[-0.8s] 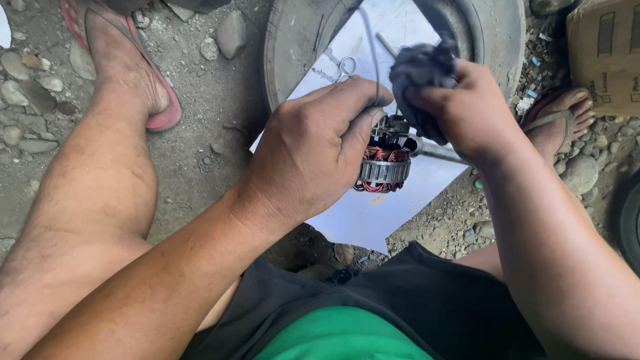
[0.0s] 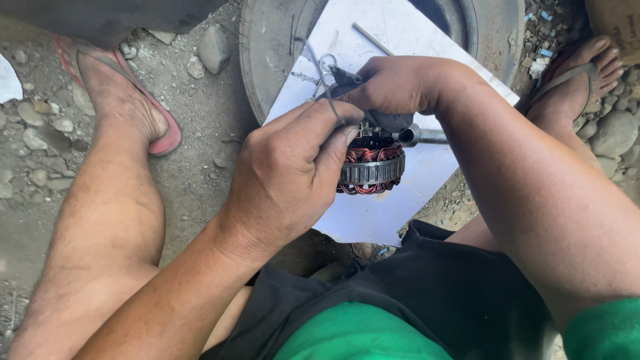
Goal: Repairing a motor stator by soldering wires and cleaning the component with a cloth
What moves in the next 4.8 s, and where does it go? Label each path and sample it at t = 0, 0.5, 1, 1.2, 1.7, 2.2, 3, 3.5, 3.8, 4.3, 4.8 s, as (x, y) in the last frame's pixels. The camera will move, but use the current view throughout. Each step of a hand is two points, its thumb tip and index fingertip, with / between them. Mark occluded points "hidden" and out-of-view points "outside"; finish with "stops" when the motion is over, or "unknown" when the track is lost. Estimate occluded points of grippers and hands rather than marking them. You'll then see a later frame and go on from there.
solder wire: (321, 78) (332, 83) (335, 76) (337, 76) (343, 80) (348, 90) (351, 91) (356, 92) (364, 96) (367, 99) (369, 98)
left hand: (348, 129)/(357, 120) (344, 132)/(357, 120) (344, 130)/(355, 122) (344, 130)/(355, 122) (343, 131)/(355, 121) (341, 132)/(351, 125) stops

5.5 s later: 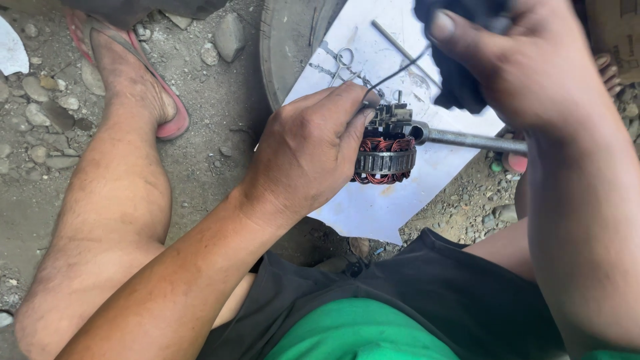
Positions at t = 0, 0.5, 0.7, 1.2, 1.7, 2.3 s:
dark gray cloth: (460, 50) (409, 93) (397, 100) (406, 87) (416, 56) (406, 48)
red and black soldering iron: hidden hidden hidden hidden outside (276, 246)
left hand: (367, 114)/(372, 108) (362, 125)/(348, 139) (361, 119)/(337, 148) outside outside (285, 234)/(286, 195)
right hand: (429, 27)/(441, 30) (398, 129)/(395, 124) (397, 138)/(402, 158) (394, 112)/(371, 116) (405, 81)/(441, 117) (404, 87)/(393, 104)

